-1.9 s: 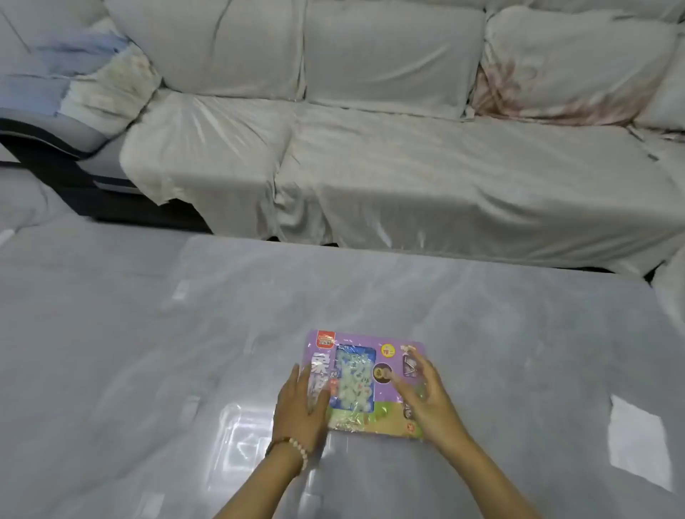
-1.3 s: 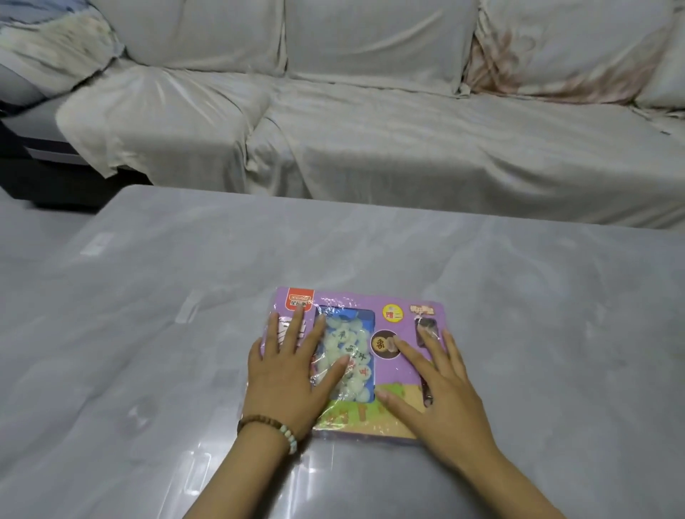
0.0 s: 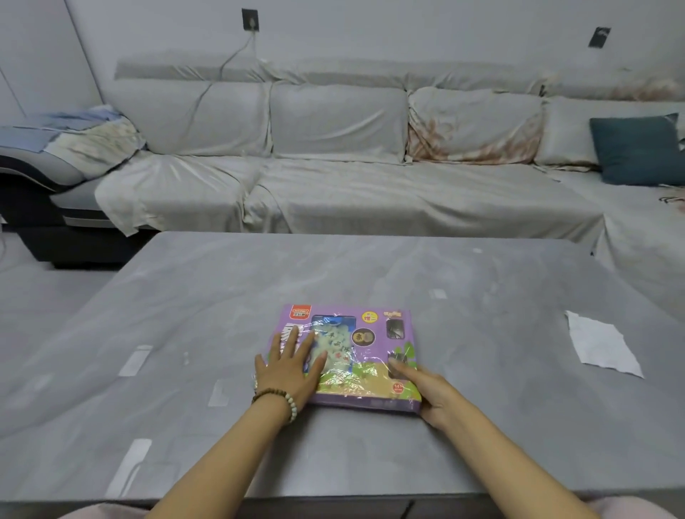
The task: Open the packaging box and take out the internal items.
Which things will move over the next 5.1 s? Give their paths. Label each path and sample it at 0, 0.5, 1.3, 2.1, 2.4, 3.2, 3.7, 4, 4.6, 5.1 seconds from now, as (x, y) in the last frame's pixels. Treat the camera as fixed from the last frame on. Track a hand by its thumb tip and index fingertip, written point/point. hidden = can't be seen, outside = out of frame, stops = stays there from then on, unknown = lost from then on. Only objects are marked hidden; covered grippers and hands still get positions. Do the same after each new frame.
purple Chinese chess box: (345, 357) (373, 364) (389, 359) (470, 315) (417, 337) (350, 349) (344, 350) stops
clear plastic wrapper: (342, 357) (367, 363) (322, 349) (320, 349) (308, 353) (277, 259) (458, 305) (544, 328) (578, 328) (578, 334)
blue chess case with clear lid: (334, 345) (360, 352) (374, 347) (458, 305) (404, 327) (337, 337) stops
metal wire puzzle: (395, 329) (424, 336) (439, 327) (528, 296) (468, 312) (400, 322) (401, 324) stops
metal wire puzzle: (398, 367) (428, 375) (451, 365) (541, 334) (481, 349) (404, 356) (402, 363) stops
left hand: (322, 353)/(312, 329) (340, 357)/(327, 330) (256, 307)/(246, 319) (335, 347)/(319, 324) (296, 339)/(245, 325) (246, 206)/(268, 208) (439, 249)/(454, 267) (480, 270)/(461, 268) (580, 360)/(547, 338) (542, 341)/(513, 317)
right hand: (385, 365)/(384, 366) (424, 358)/(411, 367) (437, 344)/(427, 355) (533, 313)/(521, 323) (474, 327)/(460, 339) (407, 336)/(393, 358) (484, 265)/(474, 260) (581, 296)/(586, 288) (582, 340)/(576, 323) (596, 321)/(577, 314)

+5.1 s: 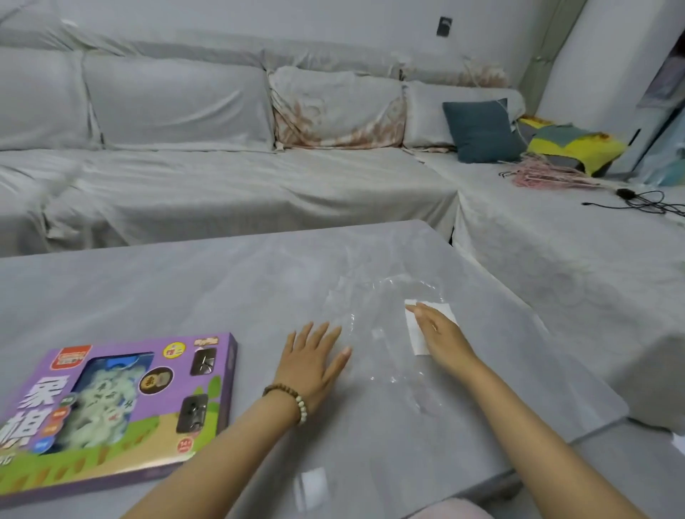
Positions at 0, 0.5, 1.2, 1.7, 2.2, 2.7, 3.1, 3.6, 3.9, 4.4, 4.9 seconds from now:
purple Chinese chess box: (118, 412) (125, 411) (117, 408) (117, 411) (123, 415) (99, 421) (70, 420) (61, 423) (48, 429) (6, 445) outside
clear plastic packaging tray: hidden hidden hidden hidden (319, 371) (330, 370) (316, 360) (305, 362) (304, 360) (299, 365) (322, 359)
blue chess case with clear lid: (102, 403) (119, 396) (117, 391) (126, 390) (163, 387) (234, 378) (223, 369) (222, 372) (260, 366) (264, 368) (296, 363)
metal wire puzzle: (203, 362) (210, 360) (203, 349) (205, 353) (266, 357) (302, 352) (284, 345) (280, 344) (309, 343) (313, 350) (334, 347)
metal wire puzzle: (193, 413) (203, 409) (192, 403) (192, 407) (258, 406) (297, 399) (279, 395) (287, 398) (293, 400) (303, 404) (321, 405)
white chessboard paper with red grid: hidden hidden hidden hidden hidden (294, 366) (276, 358) (270, 359) (299, 358) (302, 352) (326, 358)
left hand: (351, 352)/(340, 321) (104, 379)/(92, 353) (52, 399)/(47, 373) (54, 399)/(45, 376) (55, 402)/(51, 375) (216, 456)/(217, 370) (167, 455)/(182, 372) (154, 461)/(172, 374) (141, 464)/(160, 376) (123, 472)/(148, 381) (79, 451)/(98, 379)
right hand: (417, 311)/(404, 304) (223, 384)/(229, 389) (200, 384)/(207, 387) (216, 361)/(210, 374) (251, 351)/(264, 360) (295, 360)/(306, 343) (276, 359)/(282, 340) (261, 388)/(247, 365) (295, 388)/(281, 365) (213, 419)/(209, 380) (203, 404)/(214, 361)

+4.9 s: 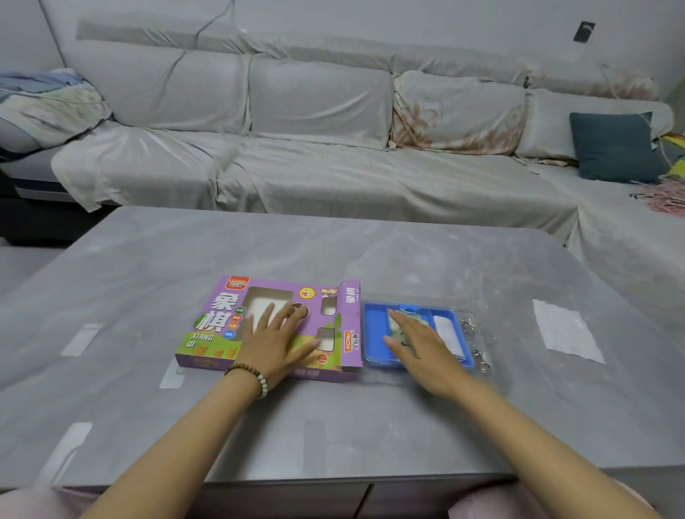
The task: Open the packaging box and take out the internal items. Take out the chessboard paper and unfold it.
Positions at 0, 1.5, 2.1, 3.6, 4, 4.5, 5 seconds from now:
purple Chinese chess box: (275, 326) (435, 222) (492, 242) stops
clear plastic packaging tray: (423, 342) (373, 354) stops
blue chess case with clear lid: (415, 336) (364, 347) stops
metal wire puzzle: (469, 325) (447, 334) (447, 334) (447, 334) (431, 334) (462, 270) (443, 273)
metal wire puzzle: (481, 361) (436, 369) stops
white chessboard paper with red grid: (448, 336) (405, 348) stops
left hand: (319, 344)/(304, 304) (389, 230)/(376, 225) (454, 251)/(449, 242) (380, 342)/(373, 306) (382, 329)/(375, 310) (403, 298)/(395, 299) (400, 298)/(399, 300)
right hand: (387, 337)/(388, 310) (494, 236)/(499, 226) (506, 262)/(504, 252) (416, 329)/(415, 323) (420, 333)/(425, 335) (458, 269)/(458, 265) (441, 271)/(442, 269)

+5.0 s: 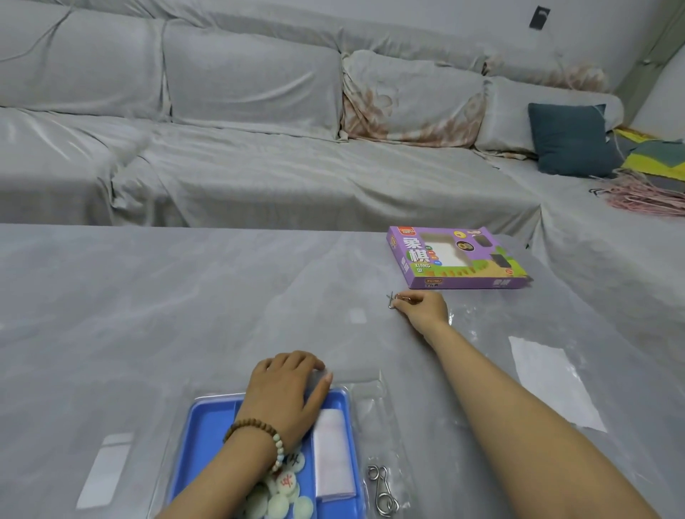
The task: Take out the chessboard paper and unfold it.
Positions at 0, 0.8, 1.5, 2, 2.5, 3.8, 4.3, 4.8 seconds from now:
clear plastic packaging tray: (287, 465) (287, 465) (287, 465) (287, 465) (287, 465) (287, 465) (287, 465) (309, 483)
blue chess case with clear lid: (268, 462) (268, 462) (268, 462) (268, 462) (268, 462) (270, 457) (256, 408) (262, 406)
metal wire puzzle: (382, 490) (385, 502) (408, 494) (432, 332) (403, 299) (406, 304) stops
white chessboard paper with red grid: (334, 453) (334, 453) (334, 453) (334, 453) (334, 453) (335, 465) (316, 409) (319, 401)
left hand: (326, 374)/(331, 360) (337, 451)/(321, 378) (326, 449)/(321, 378) (350, 366)/(341, 338) (353, 374)/(346, 345) (269, 504)/(167, 389) (209, 418)/(198, 416) (214, 411)/(205, 409)
right hand: (394, 301)/(396, 298) outside/(368, 465) (393, 515)/(382, 505) (431, 342)/(430, 328) (419, 315)/(405, 296) (245, 396)/(274, 385) (333, 355)/(341, 341) (401, 453)/(402, 440)

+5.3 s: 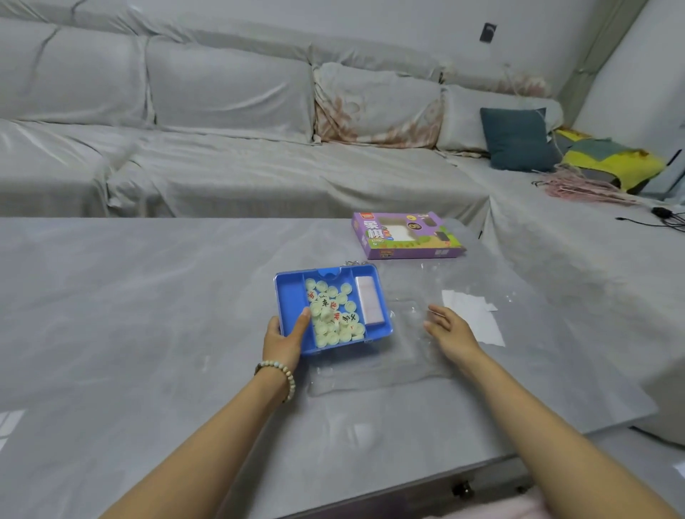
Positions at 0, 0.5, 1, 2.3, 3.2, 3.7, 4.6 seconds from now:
clear plastic packaging tray: (383, 345) (400, 320) (404, 306) (391, 315) stops
blue chess case with clear lid: (332, 308) (292, 288) (301, 301) (210, 387) (210, 387) (210, 386) (204, 385)
white chessboard paper with red grid: (369, 300) (328, 274) (340, 292) (211, 427) (212, 426) (214, 425) hidden
left hand: (309, 307)/(298, 311) (275, 288)/(264, 296) (274, 299)/(272, 310) (205, 362)/(181, 330) (205, 365)/(183, 330) (207, 366)/(183, 330) (256, 390)/(190, 339)
right hand: (426, 324)/(428, 308) (409, 317)/(406, 300) (382, 295)/(379, 276) (226, 369)/(239, 373) (229, 369)/(240, 374) (231, 367)/(242, 373) (256, 366)/(262, 358)

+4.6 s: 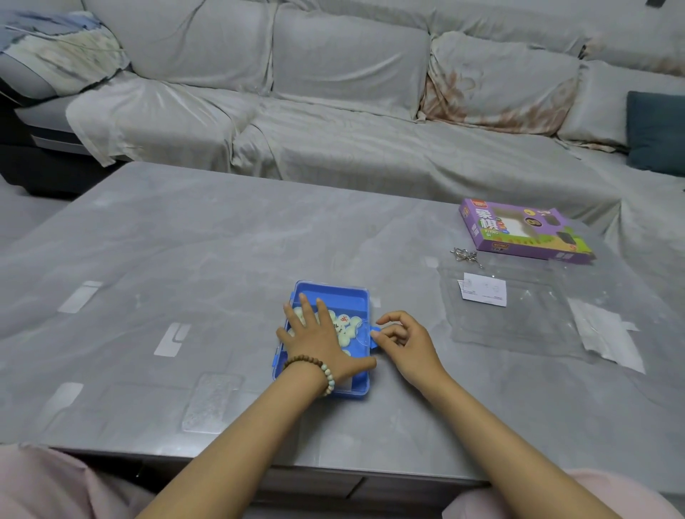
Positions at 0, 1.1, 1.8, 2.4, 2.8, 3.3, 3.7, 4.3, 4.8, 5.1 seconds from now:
blue chess case with clear lid: (326, 338) (318, 328) (228, 275) (217, 275) stops
white chessboard paper with red grid: hidden (319, 359) (284, 298) (289, 323) (318, 331) (319, 338) (326, 339) (329, 337) (329, 266) (331, 298)
left hand: (373, 355)/(317, 295) (288, 316)/(291, 292) (219, 263)/(207, 251) (278, 260)/(281, 268) (318, 278)/(314, 264) (306, 271)/(303, 245) (339, 311)/(335, 285) (302, 282)/(313, 276) (253, 239)/(250, 222) (255, 284)/(235, 265)
right hand: (372, 332)/(378, 327) (321, 368)/(322, 350) (296, 292)/(291, 300) (336, 279)/(312, 291) (328, 296)/(332, 311) (339, 293)/(343, 310) (347, 291)/(340, 302) (365, 252)/(359, 285) (401, 274)/(402, 288) (406, 315)/(419, 307)

